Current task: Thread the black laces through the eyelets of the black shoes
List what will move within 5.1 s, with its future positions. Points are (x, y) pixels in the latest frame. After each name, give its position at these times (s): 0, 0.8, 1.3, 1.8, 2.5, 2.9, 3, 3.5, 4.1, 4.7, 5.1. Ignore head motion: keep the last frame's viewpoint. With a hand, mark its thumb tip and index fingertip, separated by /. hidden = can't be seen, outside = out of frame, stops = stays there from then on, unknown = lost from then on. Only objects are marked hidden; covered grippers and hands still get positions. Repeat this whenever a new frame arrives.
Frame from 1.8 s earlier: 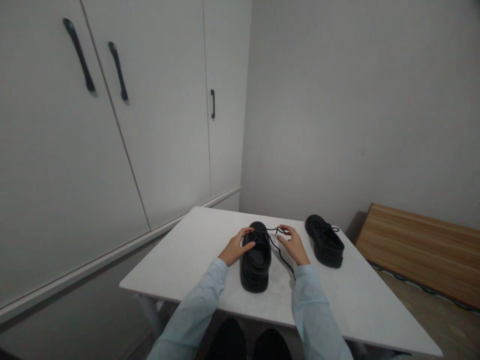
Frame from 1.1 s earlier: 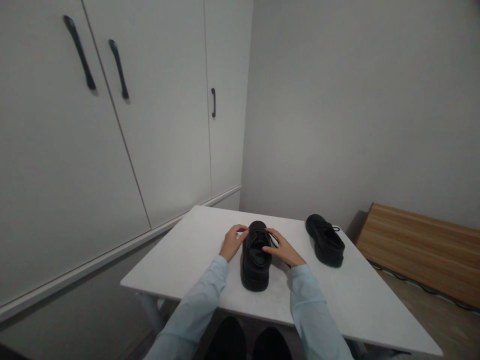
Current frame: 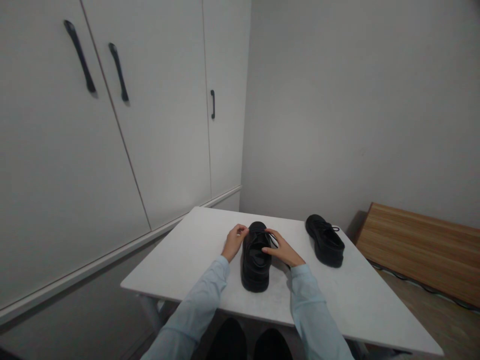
black shoelace: (259, 236) (260, 235) (260, 235) (259, 234) (258, 234) (252, 233) (252, 233) (251, 231) (251, 234) (248, 231) (247, 230)
left hand: (249, 230)/(248, 231) (251, 229)/(250, 232) (251, 231)/(245, 229) (250, 234)/(246, 231) (245, 237)/(248, 232) (241, 230)/(238, 226) (241, 228)/(237, 225) (244, 231)/(241, 228) (246, 236)/(246, 232) (236, 229)/(236, 224) (235, 226)/(232, 222)

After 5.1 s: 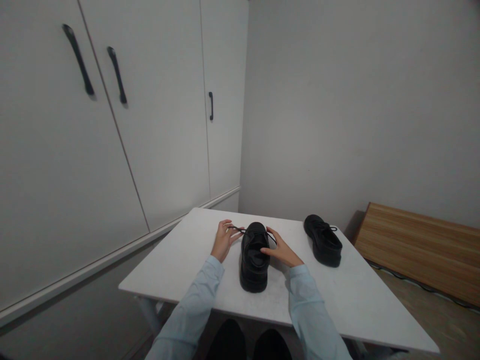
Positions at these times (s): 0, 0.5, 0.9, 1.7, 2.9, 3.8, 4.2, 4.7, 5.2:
black shoelace: (245, 231) (243, 232) (243, 231) (248, 233) (273, 237) (273, 238) (268, 236) (259, 236) (253, 233)
left hand: (233, 226)/(231, 223) (233, 226)/(231, 223) (232, 227)/(230, 224) (240, 229)/(239, 225) (247, 231)/(245, 227) (246, 235)/(249, 233) (247, 233)/(249, 233) (248, 232)/(248, 233) (245, 228)/(244, 229)
right hand: (262, 249)/(265, 227) (262, 250)/(265, 227) (263, 250)/(265, 228) (262, 244)/(262, 225) (274, 230)/(272, 227) (280, 237)/(272, 231) (266, 236)/(264, 230) (259, 243)/(261, 231) (259, 243)/(261, 232)

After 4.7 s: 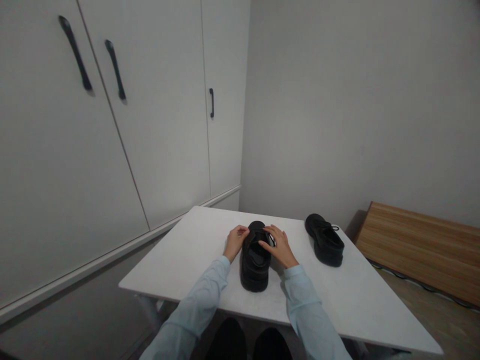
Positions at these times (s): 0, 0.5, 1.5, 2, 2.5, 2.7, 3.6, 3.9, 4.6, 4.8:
black shoelace: (259, 235) (253, 232) (250, 233) (247, 233) (243, 229) (241, 227) (232, 230) (231, 231) (236, 230) (238, 231)
left hand: (249, 231)/(249, 232) (245, 226)/(245, 228) (245, 229)/(245, 230) (241, 234)/(244, 234) (233, 228)/(236, 228) (231, 225)/(233, 223) (216, 219)/(215, 220) (214, 219)/(211, 219) (239, 229)/(239, 223) (245, 233)/(244, 228)

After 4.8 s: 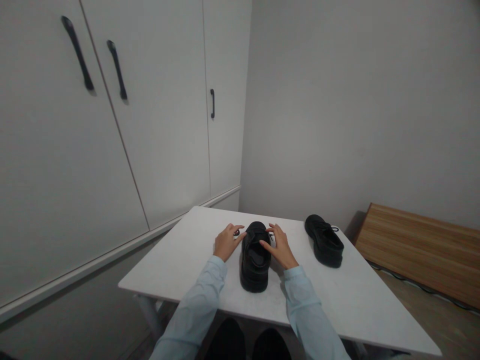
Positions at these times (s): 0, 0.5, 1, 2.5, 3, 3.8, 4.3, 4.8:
black shoelace: (238, 232) (242, 233) (234, 221) (212, 201) (207, 219) (206, 226) stops
left hand: (245, 234)/(244, 228) (242, 235)/(242, 235) (227, 223)/(230, 226) (215, 202)/(216, 203) (211, 222)/(215, 219) (231, 209)/(234, 210) (264, 253)/(265, 255) (263, 257)/(264, 253)

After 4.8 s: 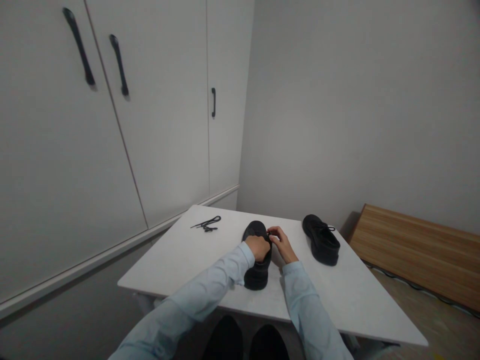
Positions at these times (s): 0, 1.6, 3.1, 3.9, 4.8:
gray insole: hidden hidden (261, 255) (262, 247) (254, 240)

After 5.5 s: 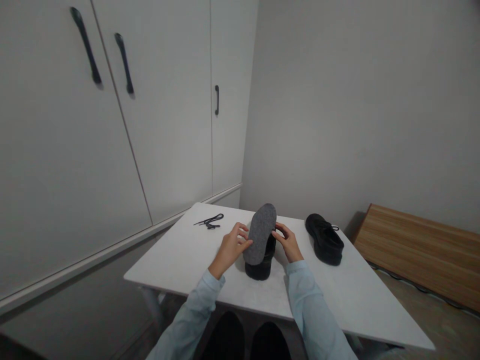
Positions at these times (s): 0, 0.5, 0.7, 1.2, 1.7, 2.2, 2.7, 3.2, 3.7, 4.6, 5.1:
black shoe: (262, 257) (260, 249) (260, 249) (260, 249) (259, 249) (260, 249) (261, 244) (262, 243) (255, 237) (217, 217) (217, 215)
gray insole: (260, 233) (239, 218) (225, 212) (216, 222) (216, 222) (215, 222) (215, 222) (215, 222) (215, 222) hidden hidden
left hand: (252, 241)/(247, 232) (227, 226)/(229, 224) (215, 219)/(217, 218) (206, 230)/(209, 228) (211, 227)/(213, 223) (248, 231)/(251, 227) (267, 274)/(270, 252) (261, 271)/(272, 252) (248, 254)/(260, 236) (211, 233)/(221, 218) (210, 225)/(218, 217)

